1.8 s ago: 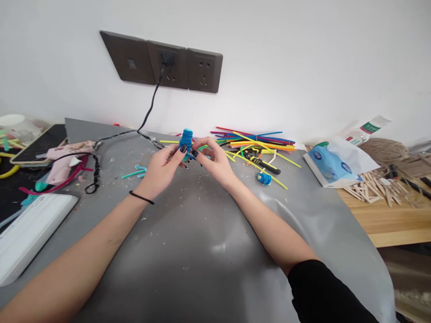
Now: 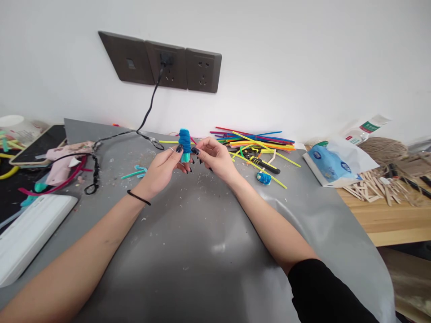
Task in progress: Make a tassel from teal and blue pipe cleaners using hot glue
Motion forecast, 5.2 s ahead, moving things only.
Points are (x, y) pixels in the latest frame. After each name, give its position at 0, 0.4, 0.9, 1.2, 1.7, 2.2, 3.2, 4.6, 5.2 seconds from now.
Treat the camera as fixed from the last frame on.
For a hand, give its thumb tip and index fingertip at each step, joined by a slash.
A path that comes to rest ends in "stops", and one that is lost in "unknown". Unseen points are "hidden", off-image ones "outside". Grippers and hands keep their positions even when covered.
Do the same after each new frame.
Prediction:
left hand: (189, 146)/(189, 159) (188, 146)/(191, 158) (188, 145)/(191, 161) (187, 141)/(189, 156) (190, 151)/(191, 167) (190, 156)/(188, 163) (186, 147)/(183, 150) (186, 157)/(183, 154) (187, 157)/(184, 156)
right hand: (189, 150)/(198, 149) (188, 151)/(197, 151) (189, 151)/(197, 151) (192, 152)/(195, 152) (192, 161)/(190, 152) (186, 165)/(189, 158) (191, 148)/(190, 134) (191, 149)/(191, 140) (192, 152)/(194, 142)

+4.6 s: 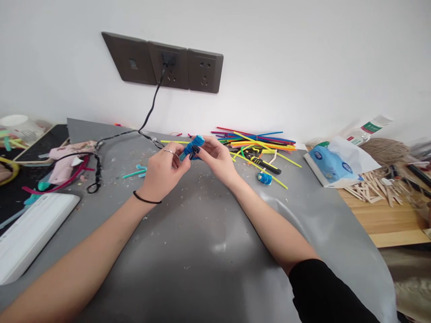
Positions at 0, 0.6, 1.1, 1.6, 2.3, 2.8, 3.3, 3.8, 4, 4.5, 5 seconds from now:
blue and teal pipe cleaner tassel: (192, 147) (193, 147) (186, 143) (187, 144) (190, 146) (191, 146) (192, 144) (187, 146) (184, 147) (181, 145) (181, 145)
left hand: (187, 157)/(184, 154) (188, 157)/(185, 155) (187, 145)/(181, 149) (186, 144)/(186, 151) (187, 149)/(192, 152) (187, 148)/(182, 147) (188, 148)/(187, 149) (190, 153)/(188, 150) (187, 153)/(185, 150) (185, 146)/(184, 147) (187, 148)/(184, 151)
right hand: (193, 149)/(192, 140) (194, 152)/(195, 142) (188, 152)/(196, 149) (190, 149)/(196, 152) (192, 150)/(187, 148) (189, 152)/(193, 149) (189, 151)/(195, 149) (192, 154)/(184, 147) (190, 158)/(181, 148) (193, 159)/(184, 146) (194, 157)/(182, 149)

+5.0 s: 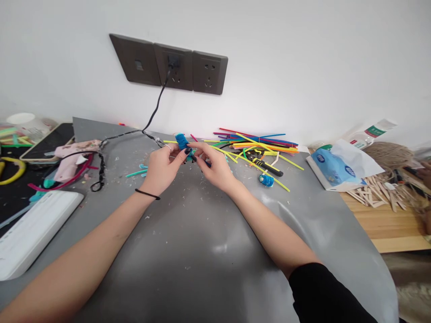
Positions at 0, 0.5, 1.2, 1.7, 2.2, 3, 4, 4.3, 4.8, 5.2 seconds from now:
left hand: (190, 149)/(187, 152) (191, 147)/(188, 151) (196, 149)/(192, 154) (190, 144)/(191, 150) (188, 143)/(191, 146) (189, 143)/(193, 143) (189, 142)/(191, 149) (187, 143)/(189, 151) (190, 144)/(191, 150) (193, 149)/(196, 150)
right hand: (197, 158)/(185, 149) (197, 156)/(190, 146) (196, 154)/(197, 155) (194, 154)/(190, 154) (195, 151)/(187, 153) (195, 149)/(195, 150) (196, 148)/(200, 150) (195, 148)/(200, 152) (194, 150)/(199, 154) (191, 154)/(199, 164)

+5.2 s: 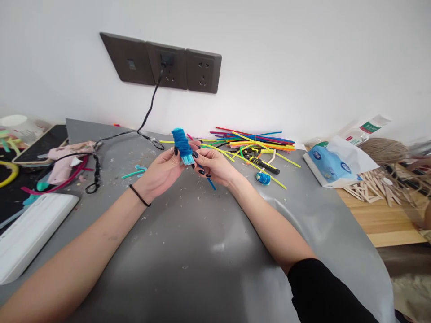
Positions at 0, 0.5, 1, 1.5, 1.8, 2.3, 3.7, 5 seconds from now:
left hand: (187, 149)/(191, 150) (185, 147)/(188, 146) (185, 145)/(183, 142) (188, 147)/(185, 142) (186, 146)/(183, 142) (191, 148)/(185, 145) stops
right hand: (186, 154)/(194, 163) (190, 151)/(194, 156) (189, 149)/(193, 154) (186, 150)/(191, 150) (187, 151)/(193, 149) (188, 150)/(196, 155) (189, 153)/(190, 153) (190, 152)/(193, 152)

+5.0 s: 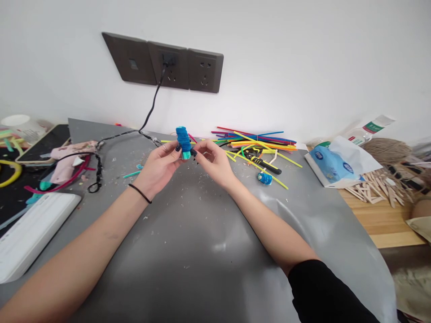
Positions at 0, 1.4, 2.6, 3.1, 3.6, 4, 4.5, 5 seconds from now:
blue and teal pipe cleaner tassel: (184, 143) (191, 148) (192, 146) (193, 146) (199, 143) stops
left hand: (187, 148)/(185, 145) (194, 154)/(188, 147) (194, 151)/(186, 148) (195, 151)/(186, 149) (181, 140)/(163, 130) (192, 150)/(189, 149) (185, 151)/(185, 150) (190, 160)/(194, 150)
right hand: (192, 152)/(195, 152) (187, 156)/(193, 161) (185, 154)/(197, 161) (186, 153)/(193, 159) (191, 146)/(196, 153) (196, 144)/(198, 152) (194, 146)/(196, 153) (191, 144)/(198, 154)

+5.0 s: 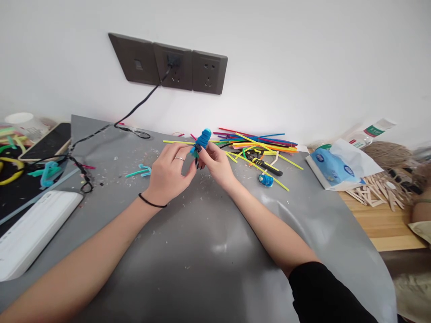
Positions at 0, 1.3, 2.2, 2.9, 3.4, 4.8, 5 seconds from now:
left hand: (192, 161)/(197, 151) (189, 155)/(194, 156) (200, 157)/(191, 144) (195, 158)/(196, 145) (192, 156)/(196, 147) (191, 157)/(191, 146) (191, 157)/(192, 145)
right hand: (194, 144)/(200, 154) (192, 147)/(195, 159) (190, 152)/(191, 154) (192, 150)/(192, 154) (191, 152)/(192, 160) (193, 149)/(194, 153) (192, 149)/(191, 153)

